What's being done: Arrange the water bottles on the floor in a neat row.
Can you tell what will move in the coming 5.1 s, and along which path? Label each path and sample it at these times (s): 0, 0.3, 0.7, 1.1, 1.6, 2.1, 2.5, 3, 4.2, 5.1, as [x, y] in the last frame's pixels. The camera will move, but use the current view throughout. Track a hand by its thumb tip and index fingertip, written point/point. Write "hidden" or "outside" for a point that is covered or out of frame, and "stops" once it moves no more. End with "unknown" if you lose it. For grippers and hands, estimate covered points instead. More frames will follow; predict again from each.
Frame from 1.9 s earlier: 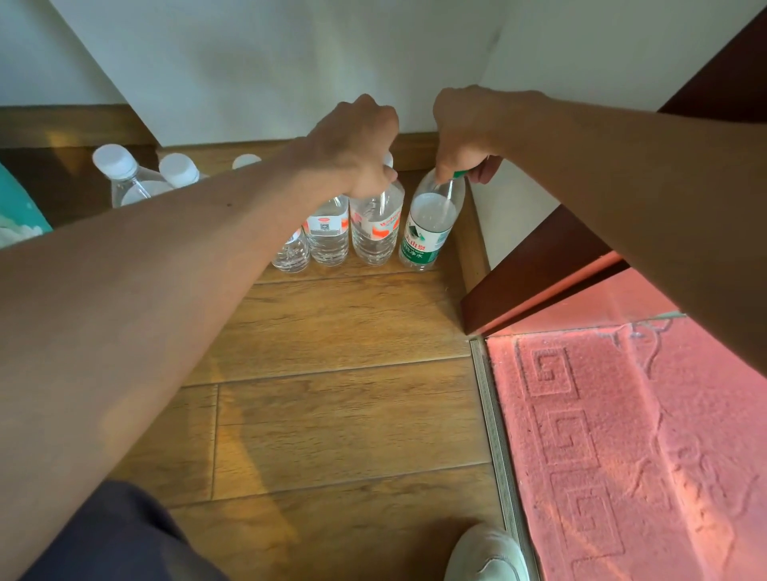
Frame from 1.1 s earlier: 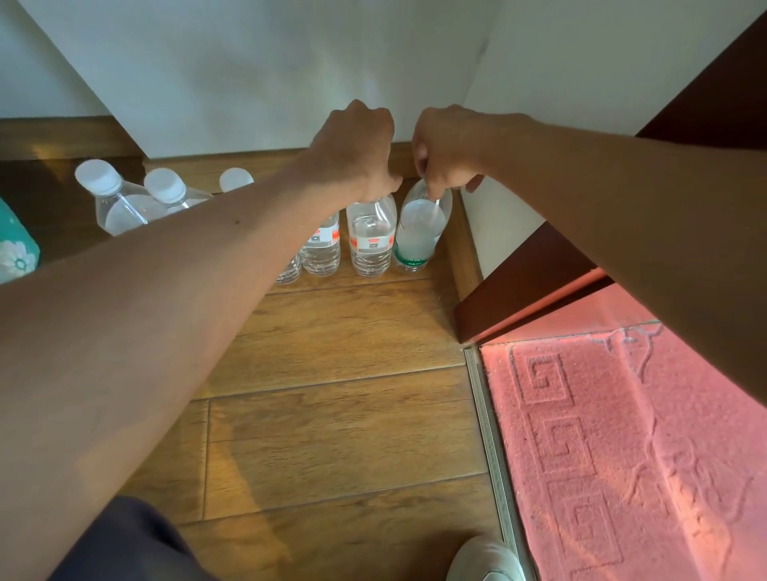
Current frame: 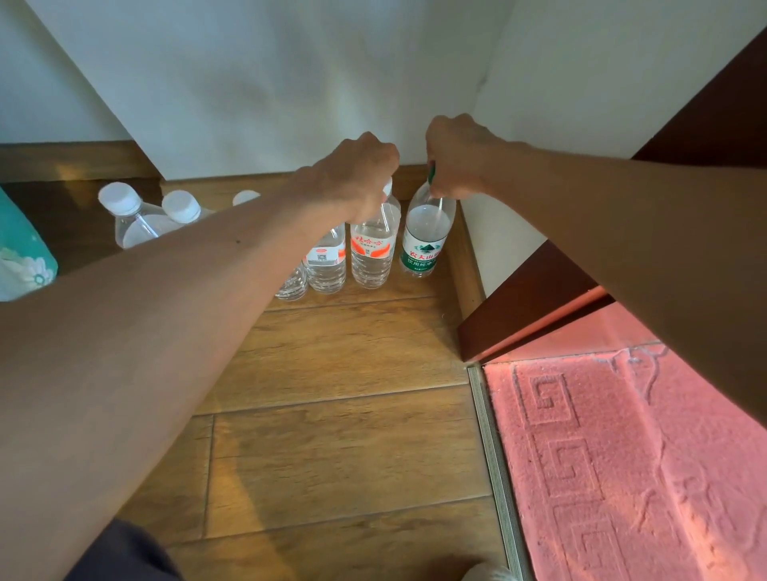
green-capped water bottle with green label: [425, 231] [423, 198] [427, 175] [439, 167] [437, 162] [397, 158] stops
white-capped water bottle with red label: [374, 237] [382, 214] [389, 180] [399, 173] [400, 168] [372, 160] stops
left hand: [374, 191]/[376, 179] [384, 170]/[381, 155] [384, 137]/[392, 122] [387, 131]/[386, 122] [413, 122]/[400, 98] [348, 106]/[341, 77] [265, 176]/[256, 145] [254, 224]/[247, 201] [277, 215]/[238, 214] [275, 221]/[266, 201]
right hand: [430, 195]/[433, 161] [428, 163]/[429, 124] [440, 134]/[436, 104] [449, 128]/[448, 98] [440, 132]/[449, 95] [399, 144]/[413, 77] [267, 148]/[282, 136] [295, 203]/[304, 179] [333, 208]/[313, 192] [306, 211]/[301, 178]

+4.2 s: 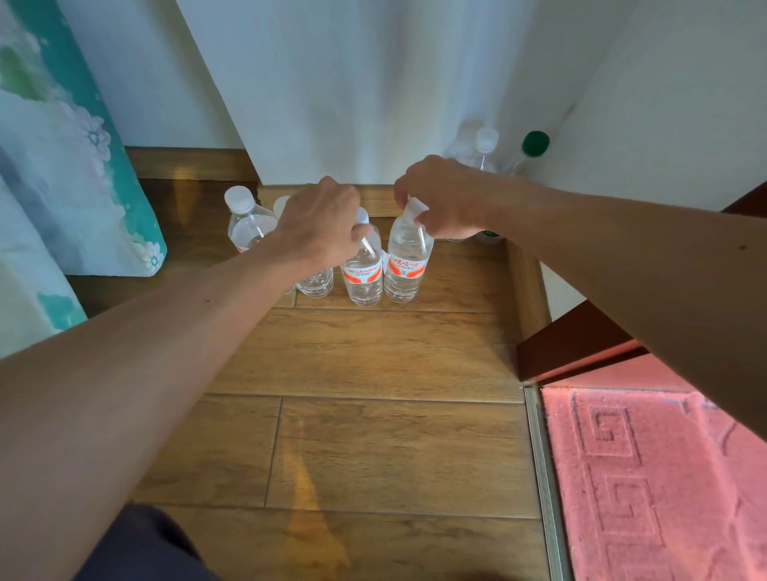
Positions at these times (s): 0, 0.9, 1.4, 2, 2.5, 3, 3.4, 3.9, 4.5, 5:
white-capped water bottle with red label: [407, 255] [403, 255] [405, 259] [415, 255] [409, 256] [409, 255] [411, 257] [422, 231] [437, 190] [437, 191]
white-capped water bottle with red label: [362, 261] [361, 260] [362, 263] [366, 256] [369, 261] [367, 260] [365, 261] [379, 231] [394, 203] [397, 192]
left hand: [370, 222]/[340, 219] [365, 227]/[358, 209] [351, 232]/[363, 210] [374, 212]/[346, 207] [380, 219]/[349, 217] [351, 232]/[373, 211] [359, 228]/[362, 218] [387, 191]/[383, 176] [401, 160]/[381, 158] [406, 150]/[392, 151]
right hand: [419, 220]/[402, 203] [393, 220]/[390, 190] [408, 222]/[406, 201] [417, 219]/[412, 199] [406, 223]/[405, 205] [407, 219]/[397, 201] [414, 221]/[404, 210] [426, 194]/[420, 183] [445, 144]/[440, 124] [448, 145]/[442, 133]

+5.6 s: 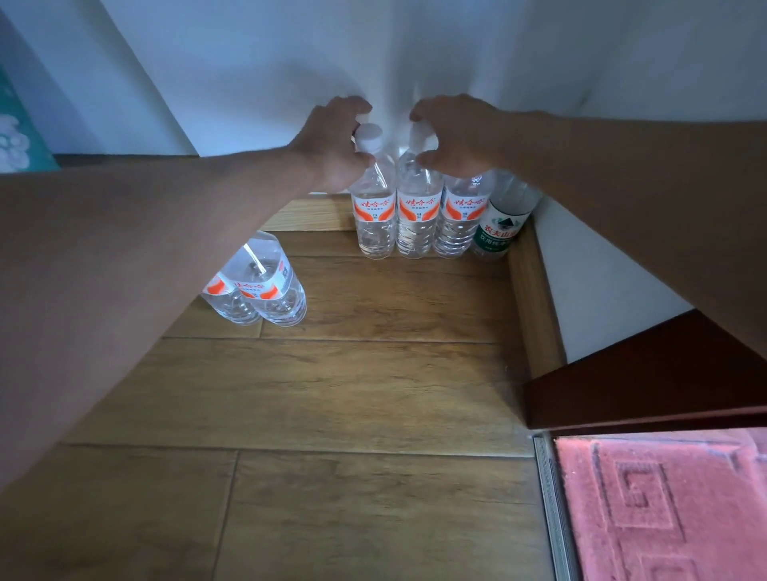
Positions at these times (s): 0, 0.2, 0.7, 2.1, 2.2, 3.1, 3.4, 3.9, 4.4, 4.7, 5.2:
white-capped water bottle with red label: [374, 200] [359, 194] stops
white-capped water bottle with red label: [267, 280] [267, 280] [267, 280] [308, 279] [312, 278] [321, 297] stops
white-capped water bottle with red label: [221, 284] [221, 284] [221, 284] [243, 302] [249, 302] [255, 305] [257, 304] [254, 306] [242, 297] [248, 307] [256, 308]
left hand: [371, 157]/[365, 104] [363, 157]/[352, 91] [184, 204]/[189, 183] [214, 252]/[214, 223] [218, 245]/[217, 218] [257, 240]/[217, 254] [254, 258]/[225, 241] [223, 274]/[241, 251] [230, 252]/[215, 237] [246, 257]/[221, 247] [258, 273]/[239, 251]
right hand: [414, 152]/[414, 110] [403, 149]/[403, 97] [257, 213]/[261, 169] [273, 245]/[278, 209] [278, 250]/[283, 211] [298, 268]/[296, 231] [294, 264]/[294, 238] [302, 264]/[298, 238] [287, 261]/[286, 232] [285, 265]/[284, 236] [291, 272]/[291, 241]

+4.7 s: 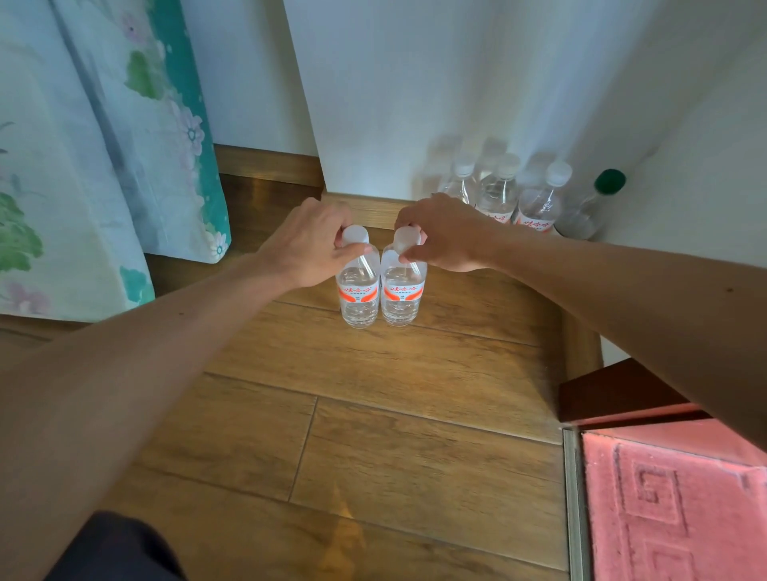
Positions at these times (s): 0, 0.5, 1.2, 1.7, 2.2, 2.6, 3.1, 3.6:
white-capped water bottle with red label: [403, 283] [406, 284] [404, 283] [408, 245] [418, 220] [419, 210] stops
white-capped water bottle with red label: [358, 283] [362, 284] [360, 281] [369, 236] [381, 213] [383, 210] stops
left hand: [370, 245]/[350, 235] [374, 258]/[360, 240] [366, 265]/[364, 241] [366, 213]/[362, 190] [381, 178]/[376, 154] [384, 170]/[381, 146] [388, 172]/[370, 140] [390, 191]/[361, 141]
right hand: [397, 255]/[395, 233] [398, 261]/[398, 237] [400, 265]/[404, 247] [404, 217]/[407, 197] [415, 186]/[421, 163] [421, 173]/[424, 153] [423, 168]/[428, 143] [438, 183]/[436, 132]

